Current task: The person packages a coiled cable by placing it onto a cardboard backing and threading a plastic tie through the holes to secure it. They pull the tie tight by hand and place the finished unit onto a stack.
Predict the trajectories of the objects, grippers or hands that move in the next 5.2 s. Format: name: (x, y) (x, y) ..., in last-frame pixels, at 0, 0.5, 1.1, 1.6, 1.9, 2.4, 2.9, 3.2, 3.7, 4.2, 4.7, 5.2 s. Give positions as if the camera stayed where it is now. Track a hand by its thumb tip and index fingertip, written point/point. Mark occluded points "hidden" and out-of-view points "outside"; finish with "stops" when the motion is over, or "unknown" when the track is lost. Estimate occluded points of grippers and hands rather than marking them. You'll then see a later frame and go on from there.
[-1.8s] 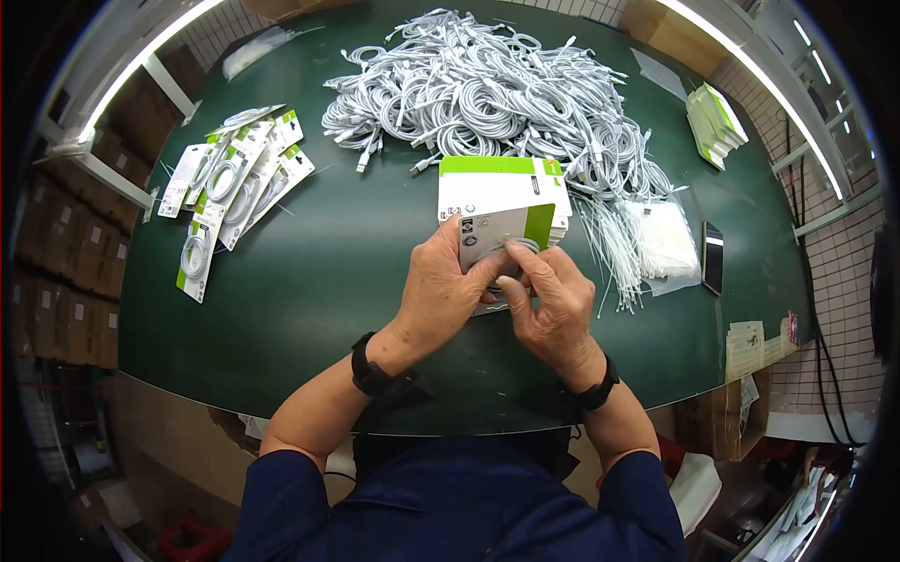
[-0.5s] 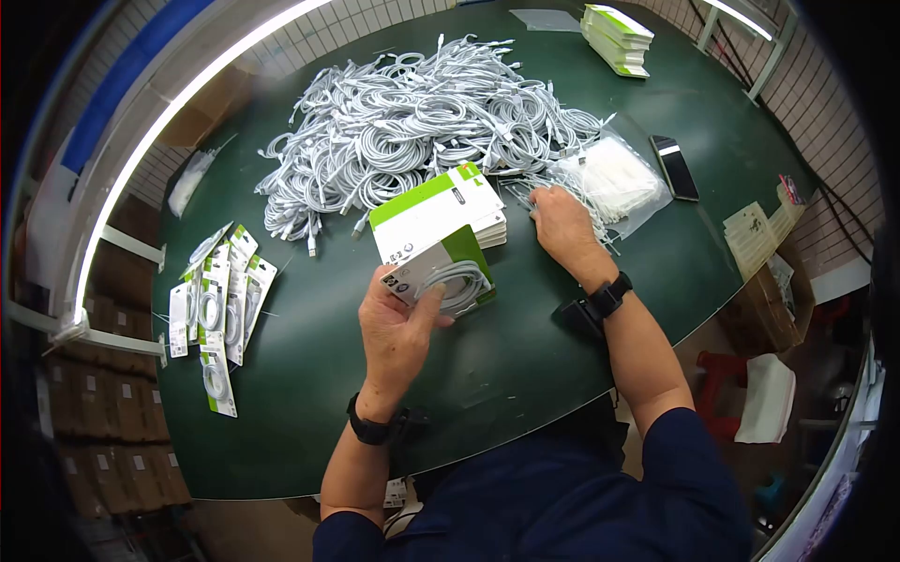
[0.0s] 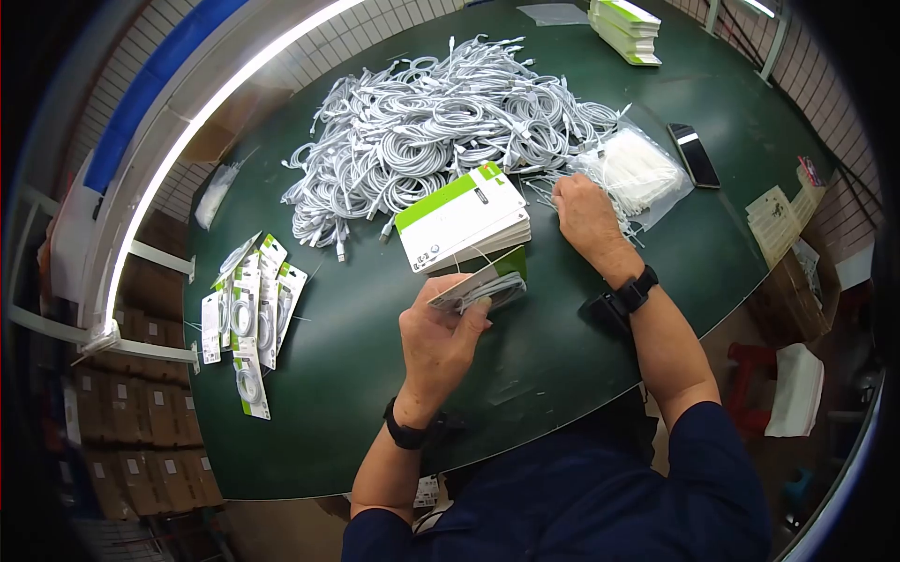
green and white backing card: (481, 281) (436, 302) (419, 290) (401, 288) (407, 286) (414, 289) (414, 288) (413, 288) (410, 290) (412, 291) (418, 295) (420, 293)
white plastic zip tie: hidden (534, 208) (510, 304) (533, 259) (582, 162) (517, 246) (519, 253) (515, 247) (506, 301) (501, 314) (494, 306) (492, 303)
left hand: (483, 300)/(474, 280) (447, 318)/(424, 303) (448, 310)/(421, 314) (430, 303)/(405, 309) (438, 307)/(407, 312) (448, 312)/(413, 317) (443, 310)/(415, 314) (442, 309)/(414, 316) (443, 309)/(414, 315) (440, 311)/(417, 315) (445, 318)/(426, 318) (444, 317)/(431, 319)
right hand: (555, 198)/(558, 197) (532, 204)/(534, 198) (501, 314)/(515, 303) (542, 264)/(557, 250) (570, 168)/(572, 161) (511, 248)/(512, 242) (513, 253)/(514, 247) (515, 250)/(516, 238) (509, 309)/(516, 297) (493, 322)/(498, 309) (486, 312)/(488, 301) (483, 313)/(487, 299)

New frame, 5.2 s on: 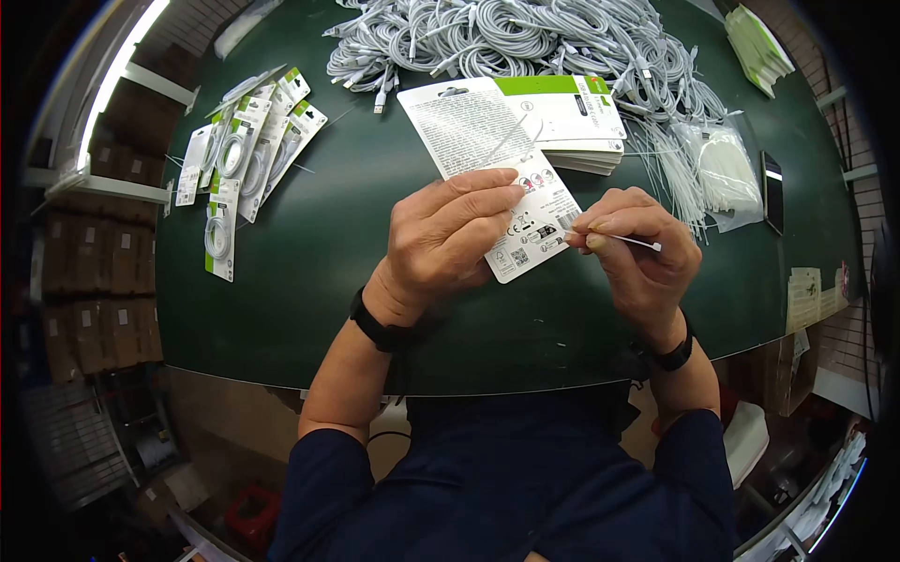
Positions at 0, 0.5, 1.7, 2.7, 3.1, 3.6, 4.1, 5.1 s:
green and white backing card: (495, 180) (494, 178) (511, 192) (529, 235) (532, 241) (544, 225) (524, 204) (544, 227)
coiled white cable: hidden hidden hidden (531, 230) (534, 239) (541, 230) (530, 207) (543, 230)
white plastic zip tie: (596, 233) (590, 255) (574, 229) (530, 213) (527, 220) (547, 211) (531, 234) (543, 217)
left hand: (512, 221)/(500, 218) (528, 231)/(496, 220) (542, 237)/(533, 234) (491, 172)/(495, 170) (506, 180)/(508, 176) (540, 208)/(536, 170) (512, 182)/(509, 155) (537, 206)/(534, 176)
right hand: (578, 239)/(594, 226) (559, 257)/(577, 248) (559, 228)/(559, 221) (570, 231)/(569, 217) (546, 233)/(534, 225) (553, 214)/(564, 210) (532, 271)/(538, 264) (547, 222)/(559, 216)

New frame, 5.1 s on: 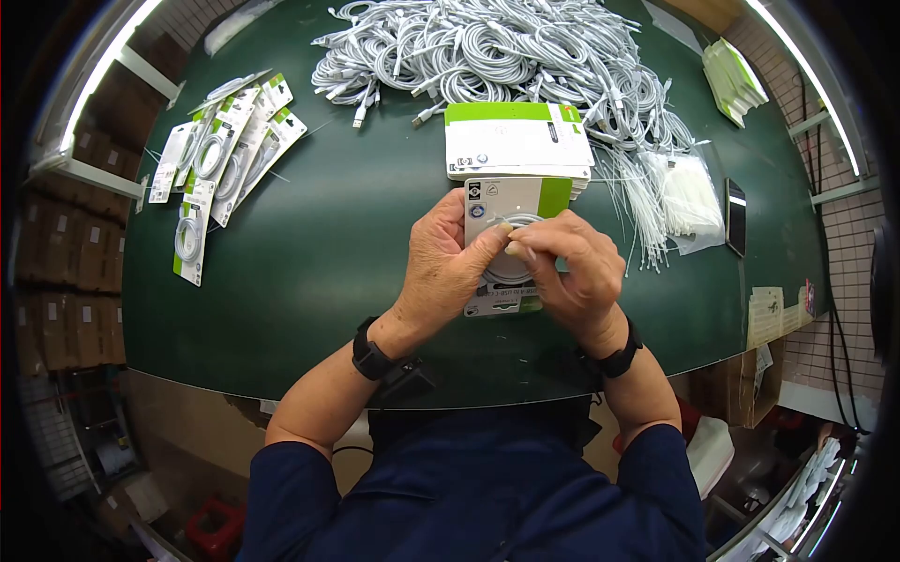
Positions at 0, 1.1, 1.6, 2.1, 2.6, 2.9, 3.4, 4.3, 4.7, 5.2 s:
green and white backing card: (512, 246) (486, 234) (504, 244) (506, 245) (505, 244) (506, 244) (509, 244) (511, 253) (507, 249) (534, 271)
coiled white cable: (510, 249) (491, 228) (504, 244) (507, 248) (507, 246) (507, 247) (509, 249) (512, 259) (513, 256) (538, 280)
white plastic zip tie: (512, 236) (486, 238) (520, 218) (516, 220) (514, 231) (515, 232) (520, 234) (519, 235) (520, 235) (538, 267)
left hand: (506, 226)/(505, 197) (474, 200)/(475, 178) (499, 218)/(498, 193) (504, 223)/(500, 196) (503, 222)/(500, 196) (503, 222)/(501, 199) (506, 225)/(503, 197) (510, 235)/(507, 207) (508, 231)/(506, 200) (528, 262)/(527, 232)
right hand: (515, 242)/(527, 235) (507, 271)/(485, 255) (509, 231)/(525, 216) (530, 214)/(520, 196) (528, 244)/(519, 229) (529, 238)/(519, 225) (529, 232)/(522, 222) (524, 223)/(526, 217) (544, 217)/(553, 194) (546, 230)/(531, 226)

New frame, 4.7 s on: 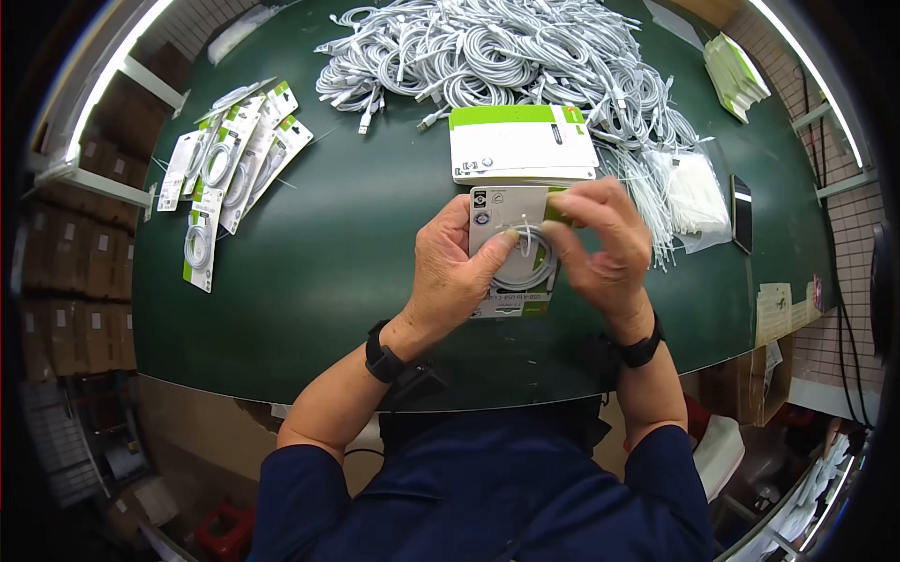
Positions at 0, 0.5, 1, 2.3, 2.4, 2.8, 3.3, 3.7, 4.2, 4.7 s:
green and white backing card: (513, 251) (540, 273) (542, 278) (519, 282) (512, 269) (503, 235) (523, 224) (531, 228) (533, 221) (543, 208)
coiled white cable: (519, 259) (544, 282) (546, 287) (522, 289) (516, 271) (503, 228) (525, 216) (531, 217) (533, 215) (542, 203)
white plastic zip tie: (526, 237) (544, 269) (550, 274) (535, 215) (528, 210) (497, 192) (522, 182) (525, 184) (533, 178) (547, 169)
left hand: (514, 234)/(511, 203) (534, 265)/(533, 234) (537, 270)/(536, 241) (534, 257)/(518, 238) (525, 230)/(508, 217) (493, 205)/(458, 161) (531, 266)/(539, 248) (537, 264)/(542, 253) (533, 217)/(488, 152) (517, 192)/(508, 172)
right hand: (549, 219)/(557, 196) (552, 232)/(536, 229) (564, 243)/(547, 235) (539, 201)/(547, 199) (556, 189)/(562, 173) (516, 220)/(518, 194) (544, 206)/(541, 187) (544, 206)/(544, 190) (550, 206)/(579, 154) (566, 191)/(581, 180)

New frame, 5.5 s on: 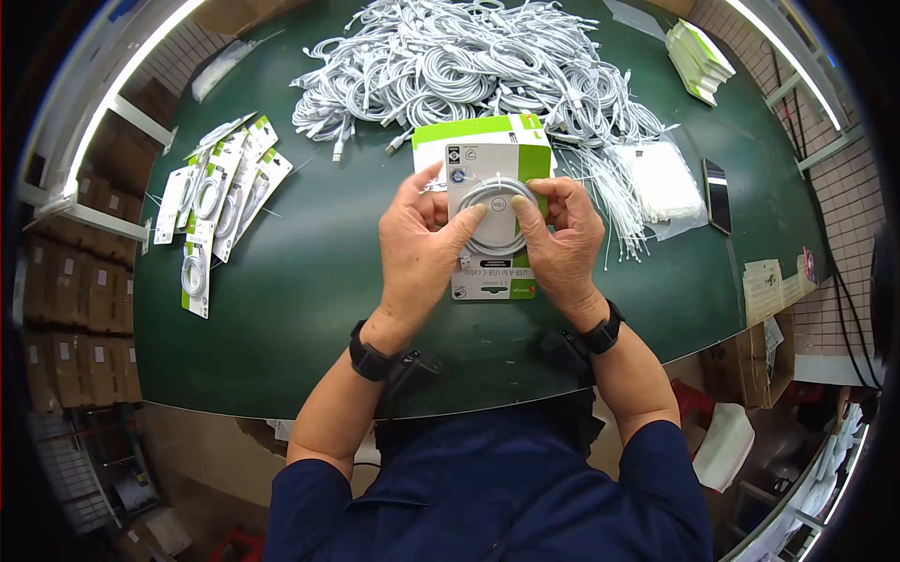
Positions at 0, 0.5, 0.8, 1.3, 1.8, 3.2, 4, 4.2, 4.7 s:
green and white backing card: (496, 222) (485, 235) (477, 232) (478, 240) (450, 240) (465, 261) (464, 264) (456, 255) (455, 249)
coiled white cable: (496, 216) (485, 227) (477, 225) (477, 229) (448, 227) (467, 246) (464, 247) (455, 240) (454, 234)
white plastic zip tie: (498, 183) (481, 195) (472, 193) (468, 199) (431, 198) (453, 218) (447, 221) (439, 214) (440, 206)
left hand: (481, 205)/(462, 180) (470, 212)/(464, 199) (457, 211)/(451, 193) (456, 230)/(455, 229) (426, 228)/(433, 228) (448, 244)/(455, 243) (444, 249)/(452, 249) (439, 243)/(447, 245) (439, 236)/(445, 235)
right hand: (513, 200)/(530, 188) (500, 208)/(513, 193) (504, 203)/(512, 176) (499, 210)/(491, 199) (482, 242)/(485, 209) (464, 278)/(457, 267) (463, 279)/(455, 271) (463, 280)/(450, 268) (465, 275)/(460, 261)

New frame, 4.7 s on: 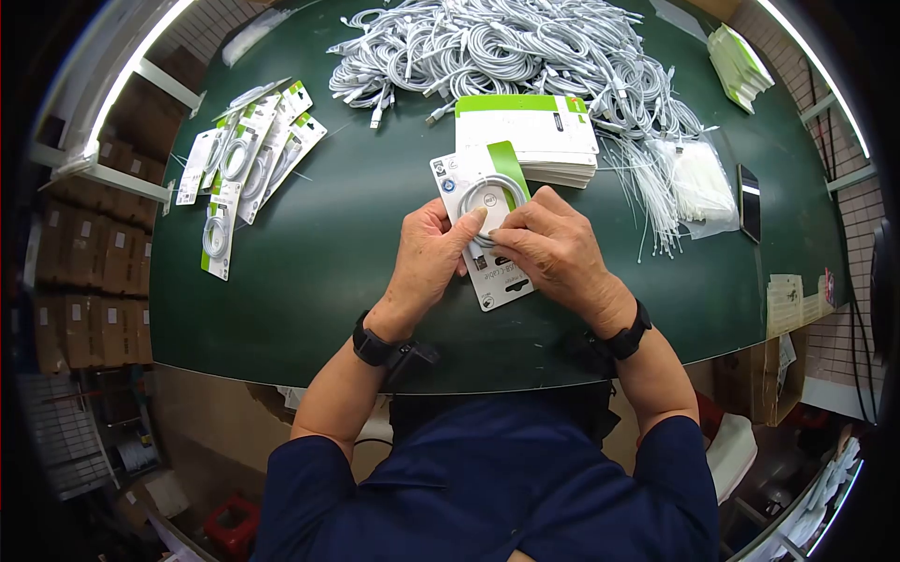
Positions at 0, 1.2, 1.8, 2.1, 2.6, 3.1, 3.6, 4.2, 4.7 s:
green and white backing card: (491, 226) (497, 199) (531, 207) (530, 194) (254, 112) (248, 105) stops
coiled white cable: (491, 211) (500, 195) (534, 208) (534, 191) (246, 116) (246, 103) stops
white plastic zip tie: (482, 180) (502, 161) hidden hidden hidden hidden hidden hidden hidden
coiled white cable: hidden hidden hidden hidden hidden hidden hidden (428, 75) (408, 108)
left hand: (480, 210)/(485, 210) (495, 202)/(495, 192) (526, 211)/(519, 204) (499, 204)/(492, 193) (207, 137)/(215, 134) (329, 131)/(338, 126) (471, 80)/(469, 64) (428, 76)/(433, 58) (391, 101)/(392, 86)
right hand: (503, 252)/(500, 236) (547, 190)/(567, 148) (569, 183)/(569, 172) (552, 193)/(560, 165) (530, 198)/(525, 185) (522, 209)/(516, 197) (517, 220)/(515, 208) (515, 228)/(515, 217) (516, 227)/(514, 215)

